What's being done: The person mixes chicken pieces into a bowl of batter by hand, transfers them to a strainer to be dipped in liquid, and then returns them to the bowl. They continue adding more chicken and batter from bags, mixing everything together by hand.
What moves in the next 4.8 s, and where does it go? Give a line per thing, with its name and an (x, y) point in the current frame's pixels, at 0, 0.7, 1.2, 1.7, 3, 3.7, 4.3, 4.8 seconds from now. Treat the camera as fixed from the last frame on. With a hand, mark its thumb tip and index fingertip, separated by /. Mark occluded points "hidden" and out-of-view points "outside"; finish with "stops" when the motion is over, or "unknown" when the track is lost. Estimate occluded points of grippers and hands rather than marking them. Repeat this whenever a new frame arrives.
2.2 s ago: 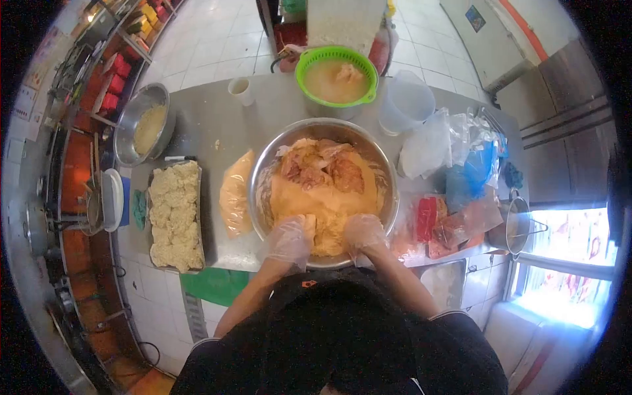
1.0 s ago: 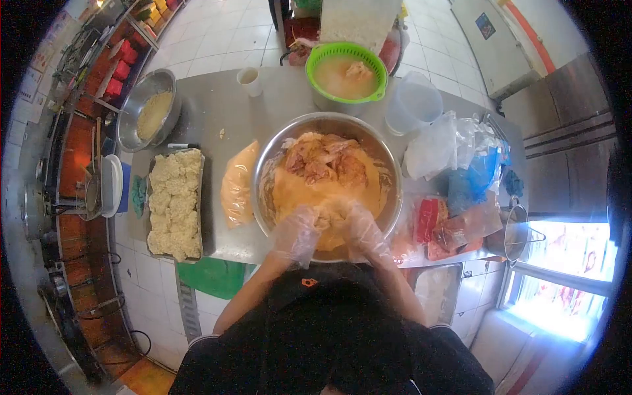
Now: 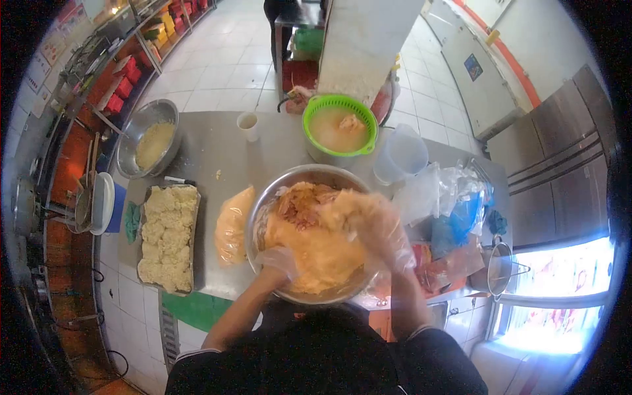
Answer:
batter-coated chicken piece: (346, 210) (332, 117) (326, 118) (326, 118) (326, 118) (326, 118) (326, 118) hidden
batter-coated chicken piece: hidden hidden hidden (323, 264) (318, 257) (312, 261) (345, 195) (337, 127)
left hand: (290, 268)/(285, 262) (302, 272)/(297, 267) (284, 251)/(281, 249) (288, 257)/(287, 253) (283, 257)/(280, 251) (322, 268)/(316, 264) (295, 256)/(287, 259) (291, 254)/(282, 259)
right hand: (351, 213)/(348, 205) (343, 141)/(340, 134) (310, 274)/(312, 273) (329, 271)/(327, 265) (330, 250)/(330, 248) (324, 266)/(317, 259) (362, 186)/(351, 173) (342, 124)/(344, 126)

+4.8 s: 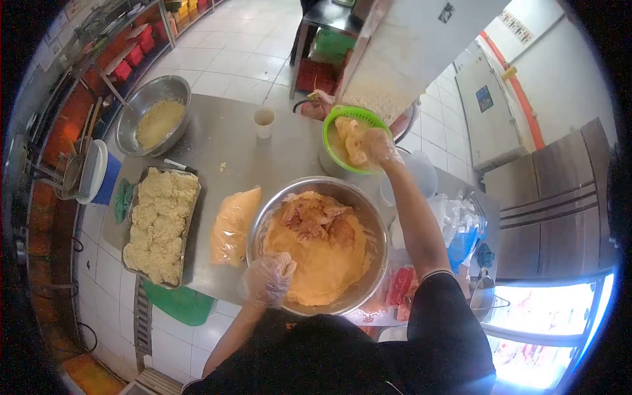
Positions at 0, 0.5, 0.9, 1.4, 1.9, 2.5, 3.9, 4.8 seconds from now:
batter-coated chicken piece: hidden hidden hidden hidden hidden (321, 263) (337, 257) (329, 257)
left hand: (293, 265)/(283, 269) (293, 266)/(284, 270) (295, 265)/(285, 270) (294, 264)/(286, 266) (307, 246)/(291, 246) (298, 271)/(292, 264) (304, 265)/(294, 255) (317, 271)/(309, 248)
right hand: (362, 140)/(363, 141) (351, 154)/(355, 151) (347, 120)/(352, 121) (346, 127)/(344, 125) (320, 273)/(325, 265) (323, 281)/(319, 268) (336, 274)/(331, 259) (334, 275)/(335, 265)

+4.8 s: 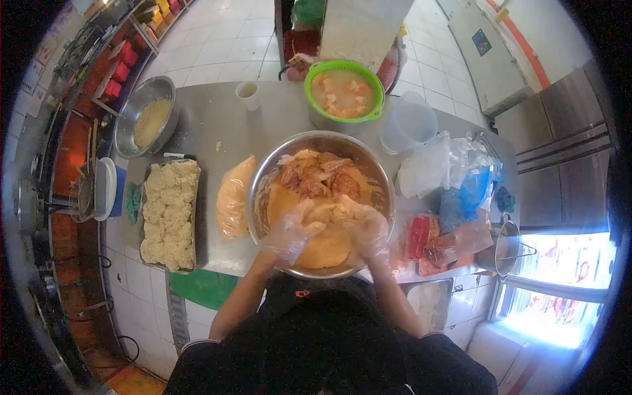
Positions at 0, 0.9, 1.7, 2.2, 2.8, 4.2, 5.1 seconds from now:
batter-coated chicken piece: (332, 212) (354, 74) (344, 73) hidden hidden hidden hidden
left hand: (319, 229)/(309, 206) (312, 232)/(301, 230) (309, 226)/(298, 232) (307, 225)/(299, 219) (353, 257)/(352, 240) (290, 191)/(291, 200) (310, 215)/(306, 200)
right hand: (338, 230)/(338, 220) (358, 71)/(356, 63) (352, 65)/(355, 64) (356, 84)/(354, 77) (348, 200)/(351, 189) (327, 218)/(328, 211) (327, 221)/(334, 222)

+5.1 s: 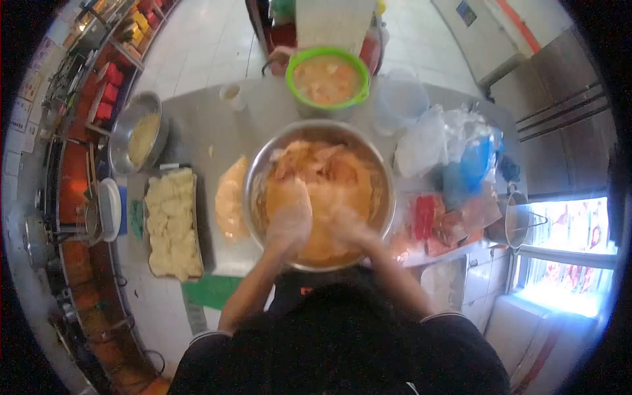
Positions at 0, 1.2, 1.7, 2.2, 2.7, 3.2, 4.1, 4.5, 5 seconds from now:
green plastic strainer: (328, 78) (328, 78) (328, 78) (328, 78) (328, 78) (328, 78) (328, 79) (327, 60) (327, 56)
heap of dipped chicken pieces: (327, 82) (327, 82) (327, 82) (327, 82) (327, 82) (327, 82) (328, 83) (325, 65) (324, 61)
left hand: (306, 208)/(300, 192) (333, 231)/(330, 225) (324, 216)/(326, 205) (334, 230)/(336, 215) (232, 175)/(279, 140) (232, 174)/(277, 140) (300, 59)/(290, 55) (291, 45)/(285, 44) (286, 37)/(283, 41)
right hand: (325, 211)/(333, 212) (356, 141)/(331, 122) (400, 148)/(342, 116) (402, 147)/(358, 119) (311, 197)/(311, 200) (296, 226)/(295, 227) (357, 86)/(365, 100) (366, 62)/(369, 76) (368, 63)/(370, 73)

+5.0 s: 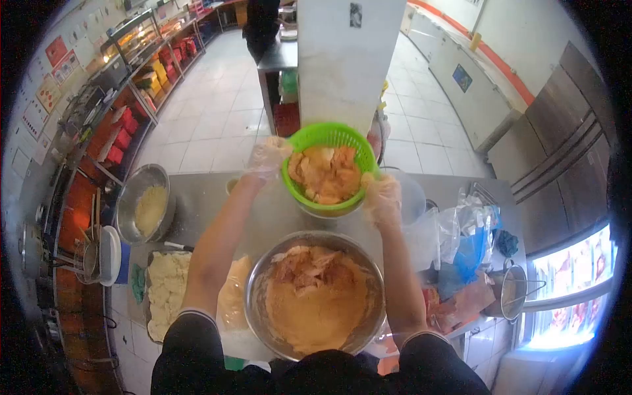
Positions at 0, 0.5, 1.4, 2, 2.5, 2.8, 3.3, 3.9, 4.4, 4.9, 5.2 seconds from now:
green plastic strainer: (329, 166) (331, 164) (332, 165) (319, 240) (329, 260) (321, 193) (331, 182) stops
clear bag of orange batter mix: (233, 294) (233, 294) (233, 294) (233, 294) (233, 294) (233, 294) (233, 294) (232, 295) (225, 345) (216, 357) (216, 349)
heap of dipped chicken pieces: (326, 174) (329, 173) (328, 173) (315, 258) (316, 300) stops
left hand: (290, 147)/(288, 149) (291, 152)/(290, 154) (289, 151)/(285, 156) (271, 264)/(268, 260) (269, 275)/(271, 266) (261, 239)/(251, 225) (206, 325)/(213, 327) (230, 315)/(236, 313) (214, 332)/(215, 334) (219, 352)/(218, 352) (212, 333)/(211, 330)
right hand: (368, 177)/(370, 184) (369, 180)/(372, 186) (370, 172)/(373, 176) (367, 271)/(372, 264) (367, 276)/(367, 258) (363, 214)/(366, 208) (345, 219)/(351, 219) (360, 349)/(359, 344) (315, 376)/(317, 366) (229, 365)/(223, 355) (234, 354)/(232, 346)

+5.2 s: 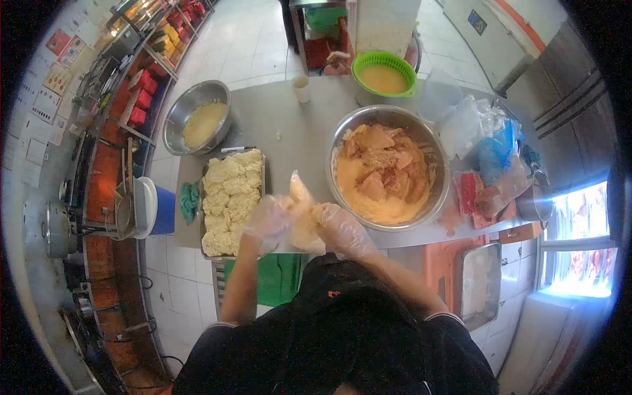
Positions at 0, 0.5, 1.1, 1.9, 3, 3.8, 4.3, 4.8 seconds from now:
clear bag of orange batter mix: (303, 215) (307, 224) (305, 221) (332, 211) (390, 208) (333, 208) (322, 210) (322, 212)
long kitchen knife: hidden hidden hidden hidden (520, 205) (367, 236) (353, 233) (354, 231)
left hand: (293, 207)/(289, 207) (293, 185)/(293, 179) (269, 210)/(270, 205) (290, 201)/(290, 190) (311, 211)/(305, 207) (310, 205)/(310, 196) (307, 205)/(306, 199) (311, 212)/(310, 205)
right hand: (319, 224)/(316, 216) (312, 225)/(318, 222) (328, 228)/(331, 225) (347, 200)/(345, 193) (507, 216)/(509, 216) (396, 264)/(394, 273) (378, 267)/(379, 277) (372, 253)/(373, 263)

